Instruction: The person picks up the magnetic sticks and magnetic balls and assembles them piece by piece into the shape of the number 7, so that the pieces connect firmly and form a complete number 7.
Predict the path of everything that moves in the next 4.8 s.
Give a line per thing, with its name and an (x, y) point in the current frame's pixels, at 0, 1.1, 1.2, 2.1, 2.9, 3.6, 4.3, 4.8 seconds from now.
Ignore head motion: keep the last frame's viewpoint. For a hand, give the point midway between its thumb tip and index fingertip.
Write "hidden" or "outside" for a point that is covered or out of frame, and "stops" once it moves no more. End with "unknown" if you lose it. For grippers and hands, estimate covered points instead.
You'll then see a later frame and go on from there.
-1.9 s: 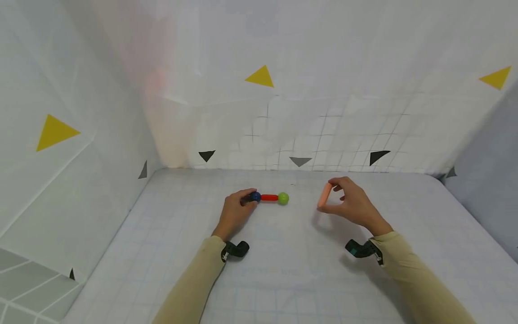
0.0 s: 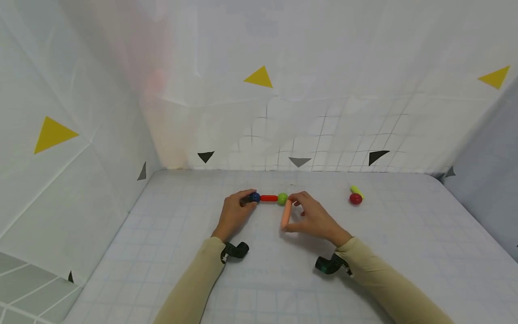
left hand: (262, 197) (262, 197) (262, 197) (261, 197) (262, 192) (284, 210) (286, 212) (283, 204)

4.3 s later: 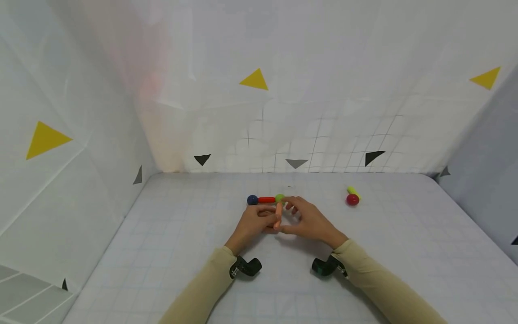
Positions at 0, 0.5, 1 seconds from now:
right hand: (284, 215) (289, 212) (303, 206)

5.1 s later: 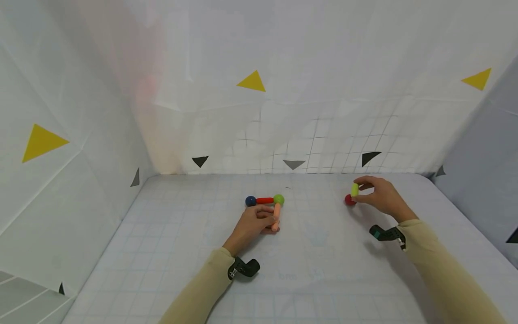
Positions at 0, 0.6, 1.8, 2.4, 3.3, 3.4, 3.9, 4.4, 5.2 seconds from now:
short yellow-green magnetic stick: (355, 190) (339, 193) (309, 210) (292, 220) (281, 231) (280, 232) (277, 237) (274, 239) (273, 240)
right hand: (358, 191) (343, 194) (313, 212) (297, 221) (285, 232) (284, 233) (281, 238) (279, 239) (278, 241)

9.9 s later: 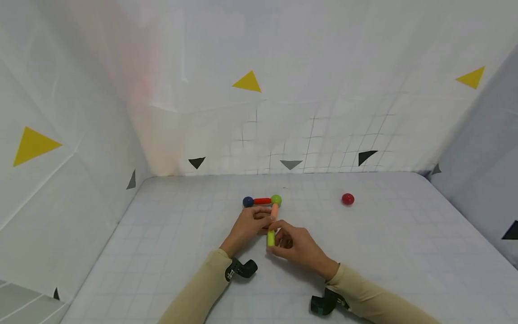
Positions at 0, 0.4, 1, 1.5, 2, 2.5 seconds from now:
left hand: (279, 214) (279, 215) (279, 215) (277, 216) (273, 228) (277, 230)

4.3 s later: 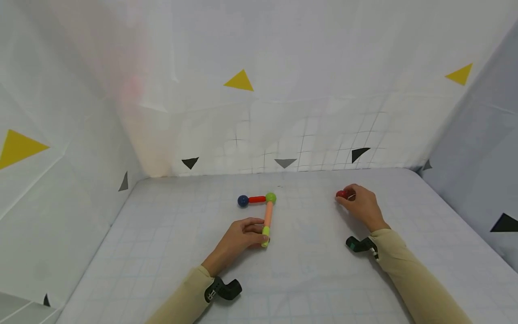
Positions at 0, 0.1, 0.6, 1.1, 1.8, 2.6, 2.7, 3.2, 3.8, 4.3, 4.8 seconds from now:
red magnetic ball: (342, 195) (341, 195) (340, 193) (334, 192) (323, 195) (302, 208) (299, 210) (291, 217) (279, 228) (273, 236) (268, 244)
right hand: (347, 196) (347, 197) (345, 194) (339, 193) (327, 197) (306, 210) (303, 211) (295, 218) (283, 229) (276, 238) (272, 246)

